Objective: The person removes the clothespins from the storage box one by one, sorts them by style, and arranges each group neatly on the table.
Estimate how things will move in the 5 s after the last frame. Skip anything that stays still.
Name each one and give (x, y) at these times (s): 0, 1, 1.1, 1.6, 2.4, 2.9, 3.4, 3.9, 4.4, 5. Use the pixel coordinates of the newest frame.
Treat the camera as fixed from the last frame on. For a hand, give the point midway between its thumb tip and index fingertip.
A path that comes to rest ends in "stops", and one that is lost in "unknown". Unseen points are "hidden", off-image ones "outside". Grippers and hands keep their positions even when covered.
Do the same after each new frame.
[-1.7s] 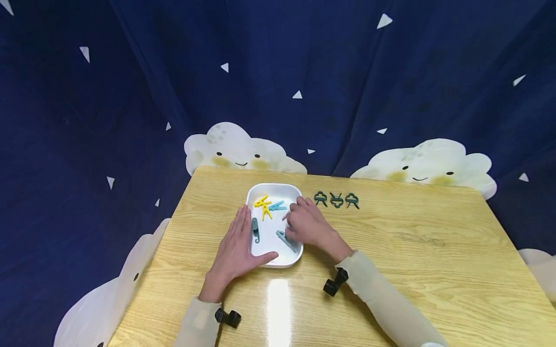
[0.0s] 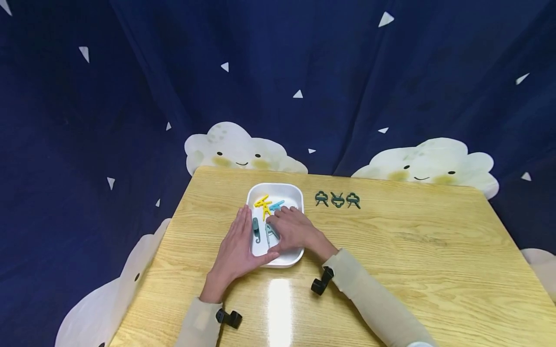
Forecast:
large light blue clothespin: (270, 232) (272, 232) (271, 232) (273, 232) (286, 225) (301, 217) (318, 215) (323, 216) stops
right hand: (270, 238) (270, 237) (270, 237) (271, 237) (285, 229) (300, 220) (317, 215) (322, 218) stops

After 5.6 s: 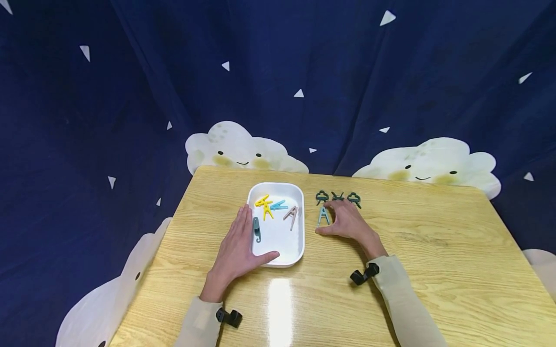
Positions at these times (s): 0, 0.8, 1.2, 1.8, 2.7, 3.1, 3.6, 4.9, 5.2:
large pale pink clothespin: (292, 216) (292, 216) (292, 216) (288, 218) (269, 228) (272, 229) stops
right hand: (323, 218) (312, 209) (300, 211) (293, 225) (280, 225) (282, 236) (287, 234) (276, 237) (278, 237)

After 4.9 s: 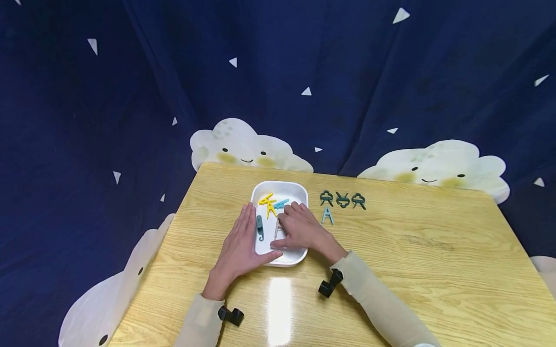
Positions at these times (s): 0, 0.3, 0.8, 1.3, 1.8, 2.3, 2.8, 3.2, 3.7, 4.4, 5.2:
large pale pink clothespin: (279, 227) (279, 228) (279, 228) (279, 229) (279, 228) (280, 228) (290, 220) (313, 214) (334, 214) (345, 216) (346, 217)
right hand: (280, 236) (281, 236) (282, 237) (281, 239) (282, 240) (280, 236) (291, 226) (311, 219) (333, 217) (344, 221) (345, 221)

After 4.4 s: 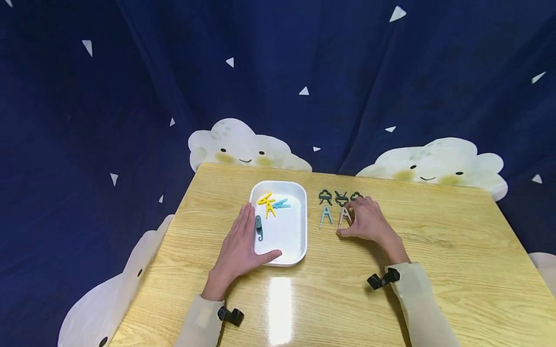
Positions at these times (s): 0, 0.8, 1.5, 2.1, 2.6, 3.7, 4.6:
right hand: (343, 221) (344, 220) (329, 211) (281, 224) (265, 233) (270, 233) (273, 239)

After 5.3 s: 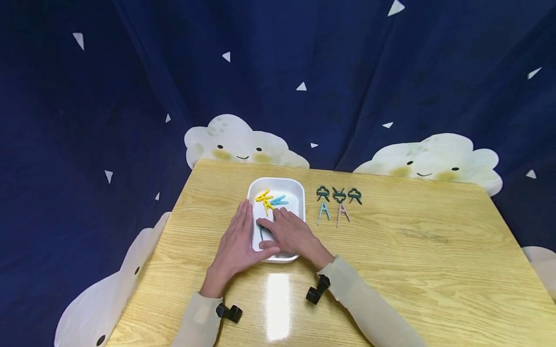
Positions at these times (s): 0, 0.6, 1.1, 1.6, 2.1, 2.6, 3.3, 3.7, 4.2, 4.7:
large dark teal clothespin: (262, 229) (264, 228) (264, 228) (264, 228) (267, 228) (269, 228) (283, 220) (301, 216) (325, 213) (346, 211)
right hand: (260, 232) (263, 232) (264, 232) (264, 233) (269, 235) (268, 236) (282, 225) (299, 222) (323, 217) (346, 214)

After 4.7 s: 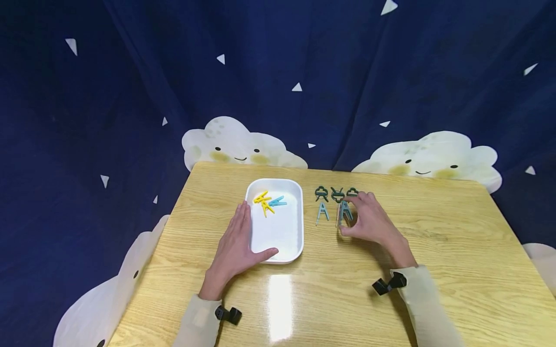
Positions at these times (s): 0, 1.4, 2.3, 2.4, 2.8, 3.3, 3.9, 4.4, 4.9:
large dark teal clothespin: (344, 211) (356, 212) stops
right hand: (344, 214) (356, 215) (339, 211) (333, 212) (304, 222) (277, 230) (273, 216) (271, 212) (269, 216)

